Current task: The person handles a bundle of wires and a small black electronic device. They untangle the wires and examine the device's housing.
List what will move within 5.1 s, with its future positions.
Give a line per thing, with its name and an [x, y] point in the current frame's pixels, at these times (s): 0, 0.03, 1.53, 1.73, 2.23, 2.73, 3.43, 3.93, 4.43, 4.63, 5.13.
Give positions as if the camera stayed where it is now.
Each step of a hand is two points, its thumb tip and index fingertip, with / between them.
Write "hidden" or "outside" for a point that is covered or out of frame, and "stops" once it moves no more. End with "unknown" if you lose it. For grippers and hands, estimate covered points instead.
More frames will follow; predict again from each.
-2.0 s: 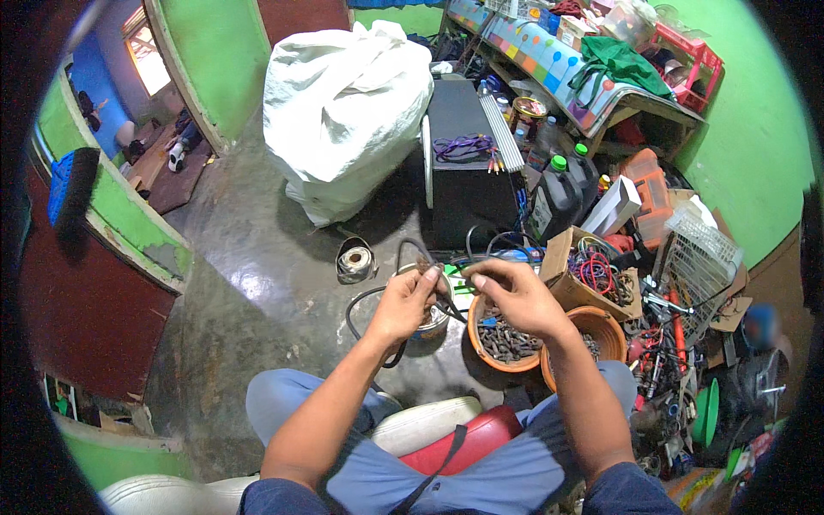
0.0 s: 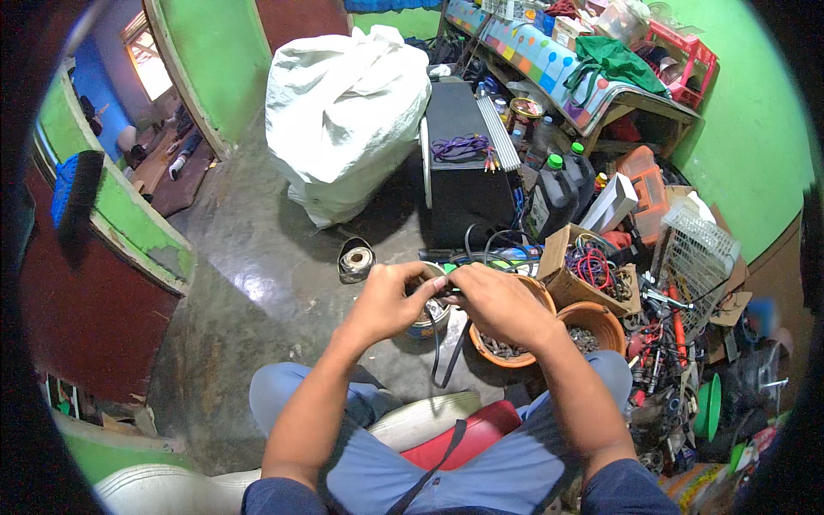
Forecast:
thick black cable: [444, 303] [444, 303] [486, 238] [481, 210] [448, 214] [387, 264] [485, 267] [484, 251] [496, 249] [496, 254] [480, 230]
left hand: [441, 284]/[434, 282] [441, 283]/[432, 281] [437, 309]/[437, 303] [416, 282]/[420, 272] [353, 241]/[359, 241] [356, 271]/[364, 264] [360, 258]/[362, 243] [349, 262]/[357, 246] [355, 244]/[358, 228] [360, 266]/[357, 261] [395, 286]/[391, 275]
right hand: [458, 301]/[455, 281] [460, 301]/[458, 282] [572, 192]/[563, 204] [574, 188]/[566, 201] [558, 224]/[556, 243] [568, 314]/[574, 307] [600, 276]/[612, 268] [593, 253]/[603, 248] [630, 251]/[636, 247] [612, 260]/[620, 257] [566, 248]/[564, 257]

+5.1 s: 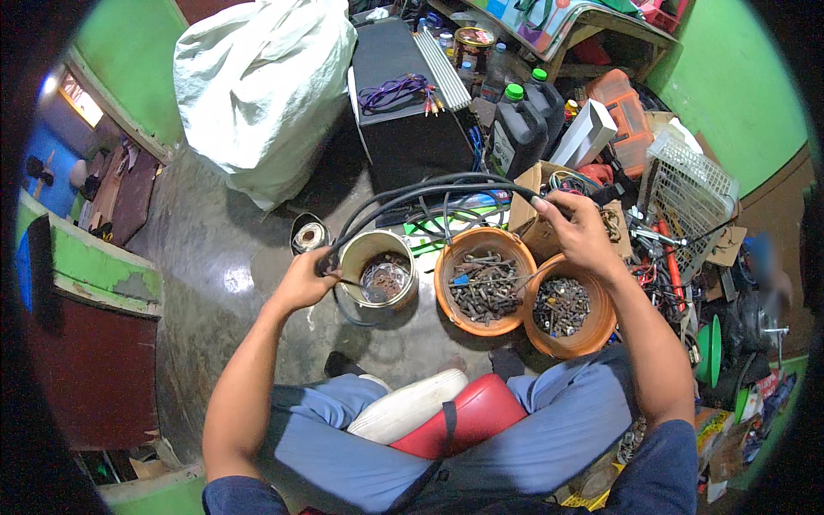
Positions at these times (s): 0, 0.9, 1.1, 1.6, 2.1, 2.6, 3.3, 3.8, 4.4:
thick black cable: [425, 193] [403, 226] [381, 242] [362, 249] [359, 261] [362, 262] [363, 268] [346, 267] [343, 276]
left hand: [342, 273]/[336, 260] [350, 224]/[361, 241] [306, 209]/[336, 237] [282, 211]/[324, 243] [291, 215]/[324, 246] [301, 216]/[332, 238] [324, 222]/[367, 208] [336, 219]/[355, 203] [340, 228]/[336, 242]
right hand: [536, 203]/[536, 213] [480, 182]/[474, 217] [446, 206]/[446, 244] [404, 252]/[401, 271] [384, 277]/[379, 294] [376, 308]/[381, 293] [381, 315]/[382, 295] [371, 308]/[377, 303] [370, 337]/[381, 336]

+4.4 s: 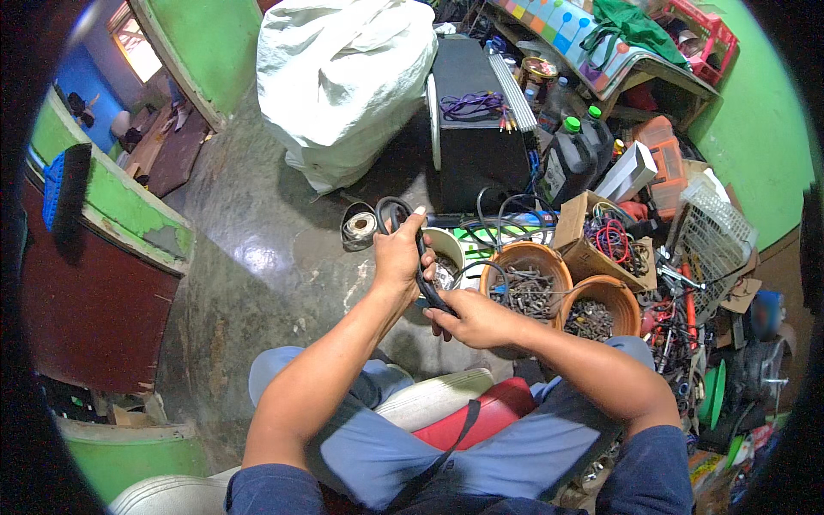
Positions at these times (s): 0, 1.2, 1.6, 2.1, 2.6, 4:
thick black cable: [415, 254] [517, 189] [497, 211] [491, 216] [492, 225] [471, 247]
left hand: [422, 209]/[414, 222] [391, 215]/[471, 235] [379, 184]/[400, 192] [403, 187]/[422, 191] [405, 191]/[422, 196] [420, 227]/[440, 249]
right hand: [428, 315]/[435, 317] [508, 227]/[501, 257] [480, 250]/[486, 266] [467, 265]/[455, 250] [505, 242]/[480, 216] [452, 271]/[461, 275]

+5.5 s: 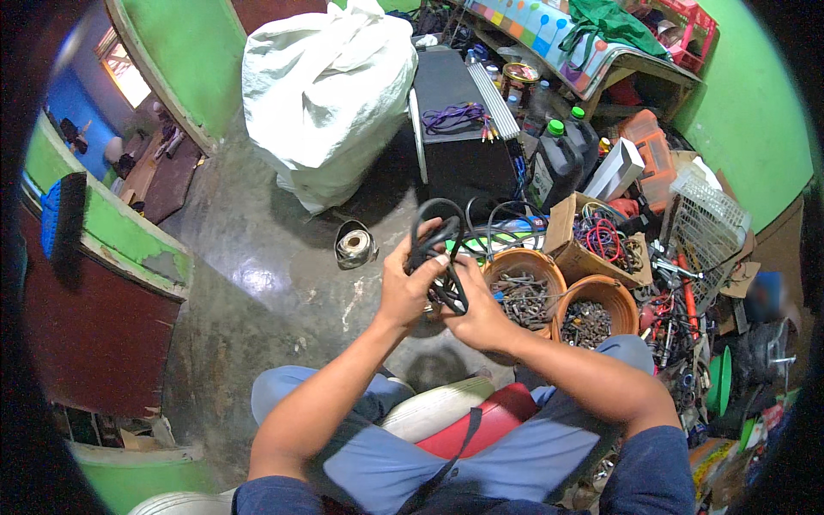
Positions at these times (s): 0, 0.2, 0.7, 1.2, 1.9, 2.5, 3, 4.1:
thick black cable: [438, 255] [439, 257] [434, 255] [428, 260] [426, 266] [424, 263] [410, 270] [467, 249]
left hand: [443, 260]/[439, 224] [440, 261]/[438, 225] [435, 256]/[440, 231] [432, 244]/[435, 247] [436, 230]/[427, 234] [440, 229]/[432, 215] [392, 218]/[403, 228] [467, 199]/[471, 199]
right hand: [439, 311]/[445, 257] [425, 324]/[430, 273] [432, 322]/[430, 304] [433, 321]/[427, 305] [426, 324]/[432, 311] [437, 313]/[442, 297] [437, 322]/[446, 305] [505, 298]/[510, 277]

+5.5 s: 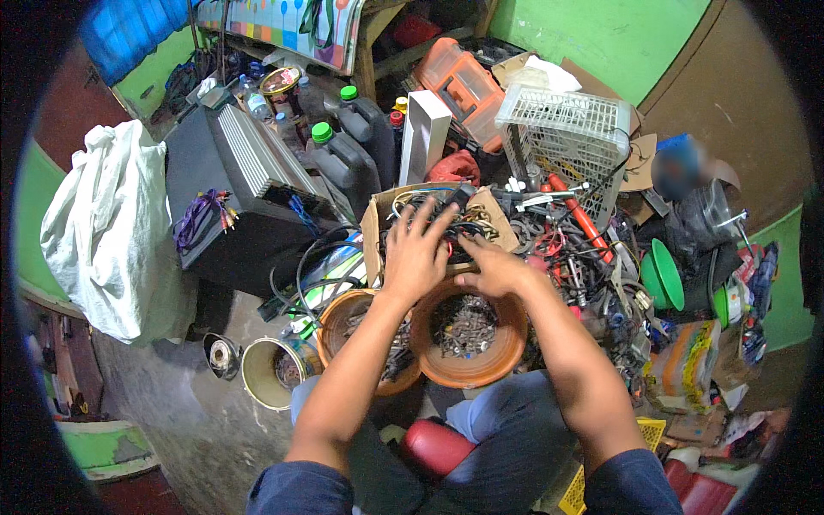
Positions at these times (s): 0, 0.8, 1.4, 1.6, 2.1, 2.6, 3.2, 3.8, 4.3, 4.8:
black power adapter with tangled wires: hidden hidden hidden hidden hidden hidden [574, 279] [599, 270] [560, 312] [455, 343]
left hand: [443, 243]/[444, 210] [434, 261]/[426, 228] [429, 273]/[425, 235] [429, 291]/[426, 254] [449, 321]/[447, 282] [536, 317]/[548, 286] [541, 307]/[549, 278] [579, 307]/[581, 265] [537, 320]/[545, 313] [381, 341]/[392, 331]
right hand: [457, 282]/[463, 237] [433, 290]/[445, 257] [530, 251]/[533, 222] [585, 262]/[591, 232] [647, 233]/[646, 223] [606, 275]/[605, 273] [575, 268]/[574, 266] [611, 248]/[605, 242] [573, 326]/[551, 315] [449, 327]/[431, 298]

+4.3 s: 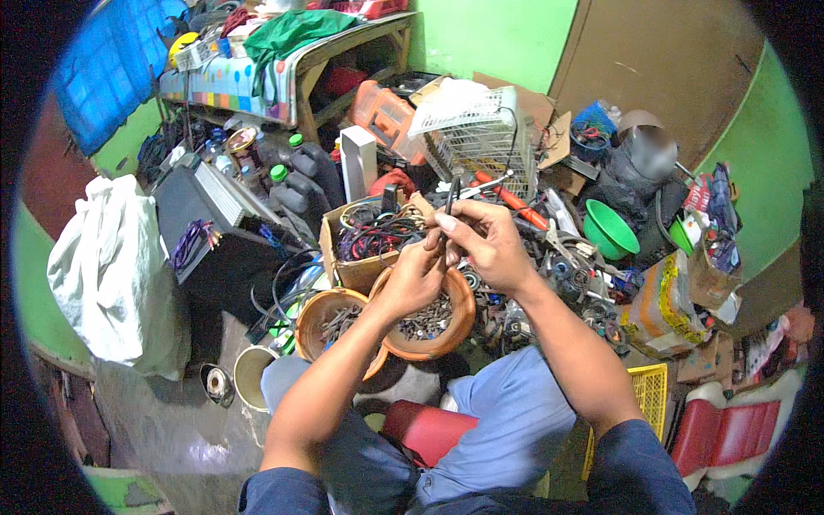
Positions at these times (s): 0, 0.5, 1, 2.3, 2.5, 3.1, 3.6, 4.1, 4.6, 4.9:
black power adapter with tangled wires: [449, 232] [365, 259] [344, 287] [382, 247] [371, 245] [389, 235] [372, 241] [358, 246] [361, 258] [364, 256]
left hand: [446, 254]/[450, 246] [313, 261]/[324, 263] [239, 240]/[259, 247] [387, 271]/[372, 243] [358, 248]/[359, 245] [307, 244]/[302, 242] [243, 241]/[243, 245] [254, 249]/[255, 241] [278, 235]/[276, 226] [280, 252]/[289, 234]
right hand: [442, 222]/[430, 225] [353, 241]/[343, 229] [357, 283]/[369, 275] [379, 162]/[359, 178] [385, 178]/[376, 196] [437, 158]/[427, 183] [438, 179]/[432, 193] [415, 166]/[417, 177] [407, 180]/[405, 205] [405, 170]/[406, 195]

